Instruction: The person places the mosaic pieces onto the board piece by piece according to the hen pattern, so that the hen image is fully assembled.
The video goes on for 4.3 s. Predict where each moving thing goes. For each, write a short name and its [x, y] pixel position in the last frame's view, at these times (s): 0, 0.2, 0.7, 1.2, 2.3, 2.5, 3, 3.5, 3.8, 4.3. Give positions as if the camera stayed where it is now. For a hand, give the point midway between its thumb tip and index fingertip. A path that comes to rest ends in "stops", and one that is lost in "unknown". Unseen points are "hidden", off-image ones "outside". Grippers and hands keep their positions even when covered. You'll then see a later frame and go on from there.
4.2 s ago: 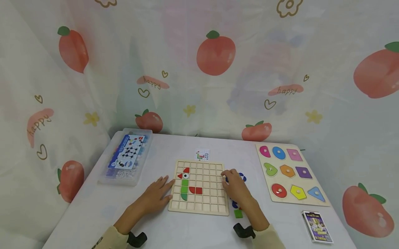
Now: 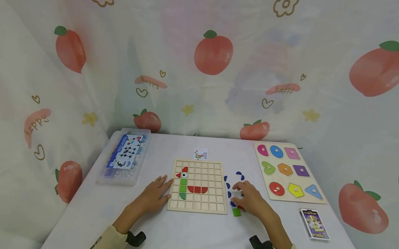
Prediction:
light green square piece: [237, 212] [237, 212] [235, 213] [234, 211] [191, 196] stops
right hand: [238, 195] [241, 205] [238, 213] [238, 210] [197, 196] [196, 198] [205, 197] [247, 205] [249, 208] [244, 210]

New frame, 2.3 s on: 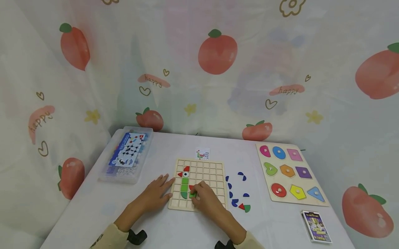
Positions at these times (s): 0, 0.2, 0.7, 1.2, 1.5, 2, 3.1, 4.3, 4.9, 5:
green quarter-circle piece: [247, 208] [247, 208] [247, 208] [247, 208] [247, 208] [242, 211] [199, 195] stops
right hand: [199, 196] [198, 197] [206, 197] [248, 206] [251, 209] [245, 211] [204, 198] [239, 208] [244, 211] [244, 212]

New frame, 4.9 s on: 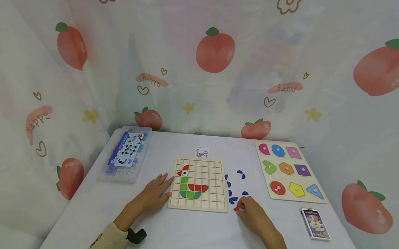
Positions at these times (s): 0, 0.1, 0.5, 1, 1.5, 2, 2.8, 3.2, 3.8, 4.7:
red triangle piece: [236, 209] [237, 210] [230, 207] [199, 200] [190, 202] stops
blue semicircle piece: [243, 176] [243, 176] [243, 176] [243, 176] [243, 176] [243, 176] [244, 175] [244, 175] [243, 178] [222, 178]
right hand: [243, 209] [244, 210] [237, 207] [206, 201] [197, 203] [195, 204] [234, 175] [249, 176] [248, 179] [228, 178]

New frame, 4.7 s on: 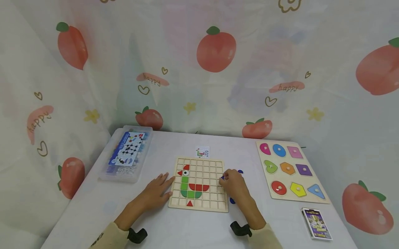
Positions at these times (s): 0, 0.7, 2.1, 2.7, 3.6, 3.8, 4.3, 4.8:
blue semicircle piece: [223, 178] [206, 182] stops
blue semicircle piece: hidden hidden [228, 175] [231, 174] [237, 177] [237, 177] [234, 175] [216, 174]
right hand: [229, 178] [213, 181] [235, 175] [239, 175] [243, 178] [243, 178] [238, 175] [221, 175]

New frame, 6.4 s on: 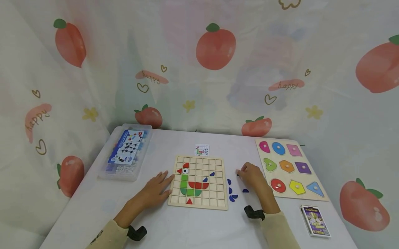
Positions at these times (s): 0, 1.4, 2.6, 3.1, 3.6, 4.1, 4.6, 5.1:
blue semicircle piece: [239, 172] [215, 179] [212, 180] stops
blue semicircle piece: [245, 190] [245, 190] hidden [244, 189] [245, 189] [246, 187] [242, 187] [218, 186]
right hand: [246, 173] [220, 180] [242, 183] [250, 189] [253, 190] [252, 190] [248, 188] [224, 186]

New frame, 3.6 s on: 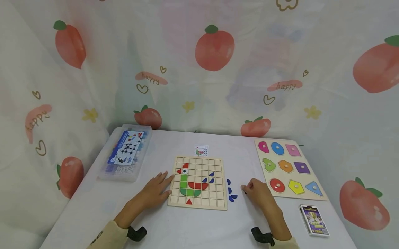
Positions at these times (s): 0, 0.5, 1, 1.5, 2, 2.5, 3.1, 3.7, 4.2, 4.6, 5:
blue semicircle piece: [244, 189] [245, 187] [242, 187] [218, 186] [214, 187] stops
right hand: [252, 190] [251, 189] [247, 188] [223, 186] [219, 188] [220, 186] [237, 180] [236, 179] [239, 178] stops

